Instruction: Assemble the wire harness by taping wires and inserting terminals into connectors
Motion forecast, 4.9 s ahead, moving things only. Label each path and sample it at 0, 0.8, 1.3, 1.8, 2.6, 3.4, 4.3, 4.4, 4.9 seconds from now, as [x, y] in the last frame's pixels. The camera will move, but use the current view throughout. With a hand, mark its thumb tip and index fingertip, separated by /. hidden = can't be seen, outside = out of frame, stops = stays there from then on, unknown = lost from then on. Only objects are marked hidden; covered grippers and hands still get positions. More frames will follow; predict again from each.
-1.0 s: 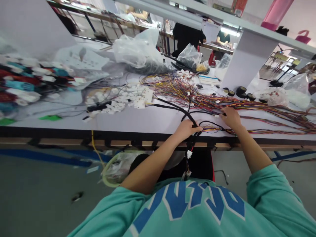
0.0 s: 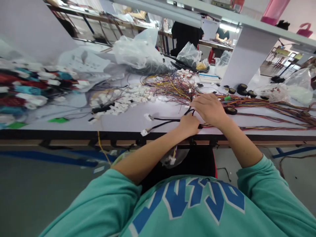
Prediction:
branched wire harness with black tape and connectors: [198, 125] [205, 119] [217, 128] [223, 137] [212, 144] [213, 145] [213, 145] [213, 143] [211, 144]
left hand: [198, 130]/[197, 125] [196, 123]/[193, 123] [219, 132]/[210, 126] [219, 140]/[224, 144] [219, 137]/[218, 139] [218, 142]/[217, 144] [223, 146]/[220, 147] [223, 146]/[220, 146] [218, 147]/[220, 147]
right hand: [194, 107]/[190, 109] [235, 107]/[227, 97] [232, 114]/[226, 122] [237, 120]/[228, 119] [228, 124]/[225, 123] [223, 126]/[224, 122] [235, 134]/[221, 146] [228, 145]/[224, 154] [214, 146]/[213, 151]

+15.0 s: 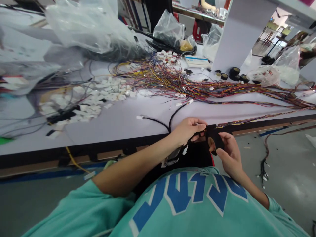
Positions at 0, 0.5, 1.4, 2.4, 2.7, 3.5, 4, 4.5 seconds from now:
black tape roll: [214, 142] [199, 119] [212, 124] [208, 143] [206, 134] [202, 114] [202, 115] [198, 116]
left hand: [207, 126]/[206, 126] [209, 134]/[202, 131] [207, 133]/[209, 130] [208, 133]/[208, 132] [208, 130]/[207, 130] [205, 136]/[205, 131] [200, 133]/[201, 132] [197, 140]/[195, 136]
right hand: [215, 146]/[217, 134] [200, 129]/[200, 123] [209, 127]/[216, 112] [204, 136]/[204, 143] [202, 132]/[202, 128] [203, 126]/[208, 120] [201, 131]/[204, 121] [201, 130]/[201, 126]

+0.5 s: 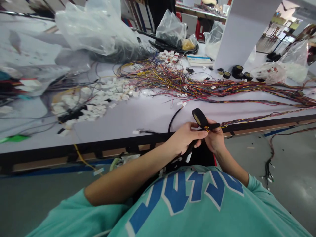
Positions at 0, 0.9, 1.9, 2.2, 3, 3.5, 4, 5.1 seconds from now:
black tape roll: [199, 118] [212, 123] [208, 143] [207, 134] [203, 113] [203, 114] [198, 115] [203, 115]
branched wire harness with black tape and connectors: [208, 128] [202, 131] [208, 129] [207, 127] [207, 127] [203, 127] [201, 128] [205, 126]
left hand: [209, 133]/[202, 130] [207, 133]/[209, 129] [209, 133]/[209, 131] [208, 129]/[208, 130] [205, 135]/[205, 131] [201, 133]/[202, 131] [197, 139]/[195, 136] [204, 132]/[202, 132]
right hand: [201, 128]/[200, 123] [209, 127]/[217, 112] [205, 135]/[204, 143] [202, 131]/[202, 127] [203, 126]/[208, 120] [202, 131]/[205, 121] [201, 129]/[202, 125] [200, 132]/[201, 128]

